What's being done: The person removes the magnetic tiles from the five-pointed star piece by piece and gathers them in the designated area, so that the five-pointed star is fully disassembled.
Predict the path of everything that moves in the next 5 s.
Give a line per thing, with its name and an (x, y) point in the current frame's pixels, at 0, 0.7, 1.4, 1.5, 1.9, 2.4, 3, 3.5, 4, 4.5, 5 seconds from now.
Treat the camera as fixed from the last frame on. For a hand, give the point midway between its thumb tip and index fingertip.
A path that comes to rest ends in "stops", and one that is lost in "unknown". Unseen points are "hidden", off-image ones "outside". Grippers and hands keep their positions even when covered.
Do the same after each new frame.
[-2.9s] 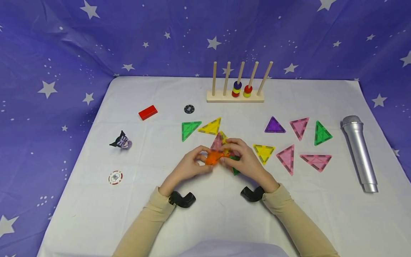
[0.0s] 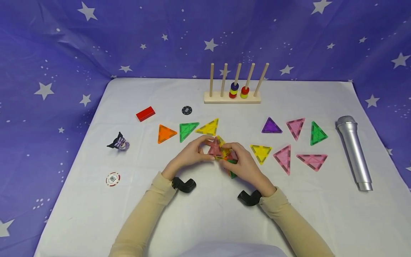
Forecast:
pink triangular magnetic tile: (215, 148) (216, 150) (213, 149) (210, 145) (192, 155) (193, 156) (196, 152) stops
yellow triangular magnetic tile: (221, 143) (221, 143) (221, 143) (221, 143) (221, 143) (221, 143) (221, 143) (226, 154) (227, 148) (229, 145) (205, 140)
left hand: (214, 148) (215, 152) (214, 147) (211, 146) (194, 153) (193, 155) (213, 149) (225, 149) (227, 150) (225, 149) (201, 144)

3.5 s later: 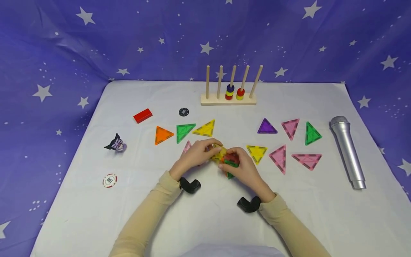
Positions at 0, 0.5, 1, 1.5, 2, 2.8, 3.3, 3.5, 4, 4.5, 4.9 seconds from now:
yellow triangular magnetic tile: (219, 151) (220, 146) (222, 144) (200, 139) (168, 154) (169, 157) stops
yellow triangular magnetic tile: (216, 159) (216, 159) (216, 159) (216, 159) (216, 159) (216, 159) (217, 157) (219, 156) (218, 152) (176, 149) (146, 158)
left hand: (221, 149) (223, 150) (221, 149) (198, 145) (166, 156) (169, 163) (214, 156) (216, 153) (216, 150) (173, 148) (143, 158)

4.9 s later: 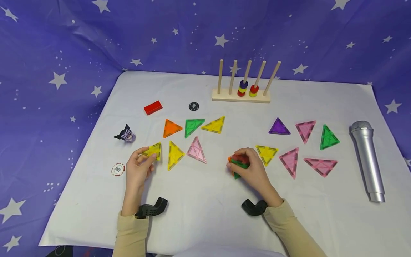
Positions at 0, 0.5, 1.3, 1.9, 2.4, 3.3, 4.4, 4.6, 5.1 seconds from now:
orange triangular magnetic tile: (231, 158) (231, 158) (231, 158) (229, 159) (225, 160) (237, 126) (244, 125) stops
left hand: (151, 152) (154, 156) (230, 160) (230, 161) (226, 162) (232, 124) (224, 132) (219, 154) (234, 169)

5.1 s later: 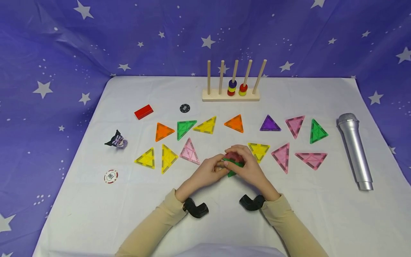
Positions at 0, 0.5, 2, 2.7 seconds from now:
green triangular magnetic tile: (233, 166) (228, 169) (217, 168) (212, 169)
pink triangular magnetic tile: (234, 157) (234, 163) (228, 166) (225, 166)
left hand: (228, 168) (224, 165) (216, 167) (212, 169)

